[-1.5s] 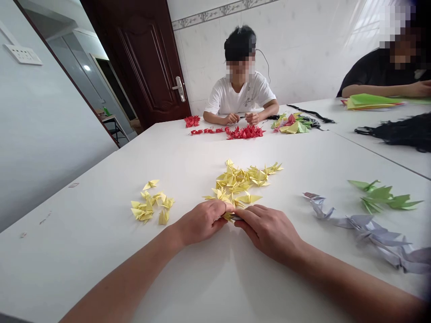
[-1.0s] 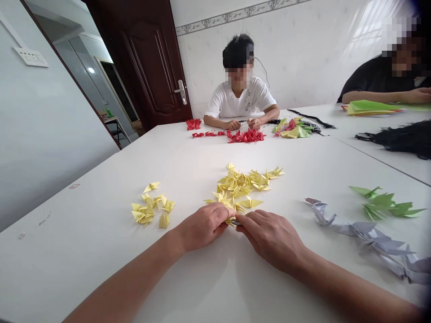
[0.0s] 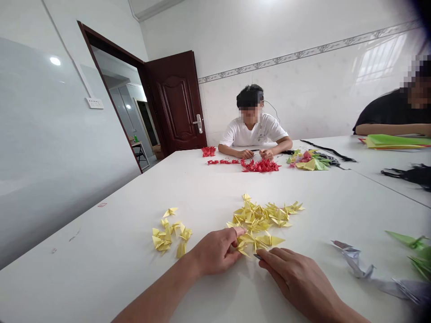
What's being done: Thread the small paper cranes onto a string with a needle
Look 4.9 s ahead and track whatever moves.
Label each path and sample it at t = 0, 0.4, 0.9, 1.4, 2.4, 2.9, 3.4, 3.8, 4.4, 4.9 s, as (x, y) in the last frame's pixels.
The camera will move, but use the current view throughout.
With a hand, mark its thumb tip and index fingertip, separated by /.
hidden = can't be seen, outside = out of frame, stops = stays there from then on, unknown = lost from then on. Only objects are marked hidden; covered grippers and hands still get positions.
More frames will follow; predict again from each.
black thread snips: (259, 257) (264, 258) (256, 292) (259, 286) (273, 265) (273, 267) (269, 264) (271, 258) (272, 263) (272, 264)
yellow paper crane: (242, 248) (244, 262) stops
yellow paper crane: (170, 213) (170, 213) (170, 213) (175, 210) (253, 253) (253, 254) (253, 253) (251, 248) (220, 212) (222, 217)
left hand: (236, 254)/(245, 231) (203, 215)/(209, 213) (168, 209)/(172, 206) (174, 210)/(178, 210) (258, 257)/(259, 249) (258, 260)/(258, 250) (258, 260)/(258, 250) (255, 259)/(255, 248) (220, 219)/(220, 211) (227, 226)/(225, 214)
right hand: (266, 258)/(256, 257) (265, 257)/(256, 249) (255, 297)/(241, 283) (257, 288)/(242, 276) (265, 261)/(253, 250) (264, 263)/(252, 250) (265, 263)/(253, 253) (266, 258)/(255, 251) (262, 259)/(254, 249) (262, 261)/(253, 251)

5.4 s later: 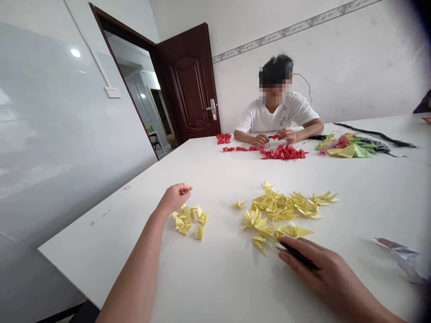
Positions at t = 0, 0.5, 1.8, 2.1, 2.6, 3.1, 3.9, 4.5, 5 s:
black thread snips: (298, 256) (298, 256) (291, 257) (293, 255) (292, 258) (287, 251) (292, 254) (293, 261) (286, 284)
yellow paper crane: (184, 208) (183, 207) (273, 238) (276, 238) (276, 238) (274, 236) (275, 235) (239, 204) (240, 208)
left hand: (192, 192)/(193, 190) (183, 205)/(183, 202) (268, 243)/(279, 229) (270, 244)/(280, 229) (270, 246)/(281, 230) (269, 247)/(281, 233) (270, 246)/(280, 232) (238, 206)/(240, 199) (194, 199)/(197, 196)
right hand: (282, 253)/(275, 242) (283, 253)/(277, 242) (285, 253)/(275, 253) (285, 251)/(279, 255) (286, 252)/(278, 253) (287, 253)/(280, 258) (286, 254)/(278, 252) (283, 256)/(274, 248) (278, 280)/(262, 265)

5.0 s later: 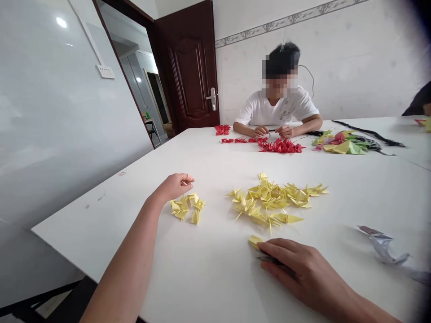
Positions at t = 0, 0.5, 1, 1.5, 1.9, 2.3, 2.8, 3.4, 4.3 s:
black thread snips: (275, 262) (277, 254) (281, 247) (287, 241) (290, 240) (294, 239) (291, 239) (293, 239) (276, 249)
yellow paper crane: (193, 199) (193, 198) (220, 183) (265, 218) (270, 222) (271, 226) (274, 227) (272, 228) (257, 228)
left hand: (191, 185)/(194, 182) (190, 197)/(192, 198) (220, 181)/(218, 181) (267, 221)/(266, 210) (274, 229)/(270, 215) (264, 225)/(275, 221) (265, 226)/(282, 224) (261, 225)/(278, 221) (233, 196)/(235, 194)
right hand: (268, 258)/(254, 246) (270, 254)/(257, 242) (274, 246)/(263, 233) (277, 239)/(268, 228) (278, 236)/(269, 231) (276, 231)/(269, 237) (275, 228)/(275, 239) (273, 232)/(272, 237) (264, 252)/(257, 241)

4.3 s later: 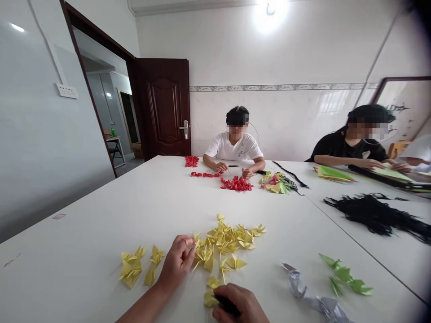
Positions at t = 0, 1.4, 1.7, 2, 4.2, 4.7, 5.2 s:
black thread snips: (227, 305) (214, 304) (217, 301) (220, 302) hidden hidden hidden
right hand: (216, 312)/(212, 298) (214, 306)/(215, 300) (221, 306)/(212, 298) (220, 303)/(211, 298) unknown

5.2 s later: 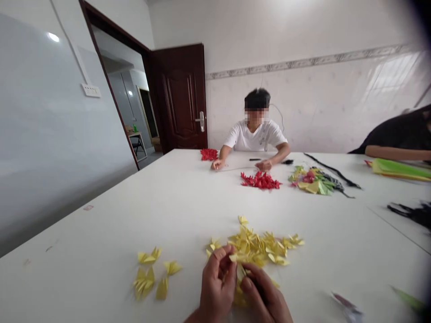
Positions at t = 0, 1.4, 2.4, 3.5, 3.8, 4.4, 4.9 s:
left hand: (235, 264)/(232, 252) (237, 270)/(236, 257) (235, 270)/(237, 258) (234, 271)/(238, 260) (234, 271)/(239, 263) (234, 270)/(240, 264) (236, 270)/(237, 259)

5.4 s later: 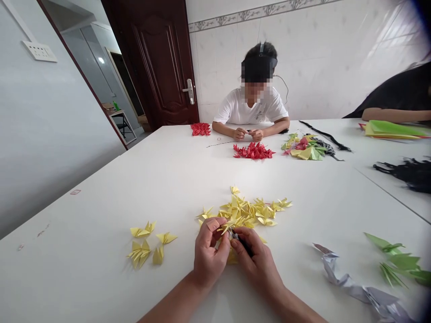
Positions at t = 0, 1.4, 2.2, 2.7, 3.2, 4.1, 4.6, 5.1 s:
yellow paper crane: (143, 231) (143, 231) (143, 231) (143, 231) (151, 218) hidden hidden (229, 224)
left hand: (226, 234)/(225, 222) (225, 235)/(226, 223) (219, 225)/(222, 218) (139, 236)/(147, 230) (150, 225)/(152, 229) unknown
right hand: (234, 240)/(232, 234) (233, 239)/(229, 235) (231, 241)/(231, 233) (232, 244)/(234, 235) (227, 245)/(231, 236) unknown

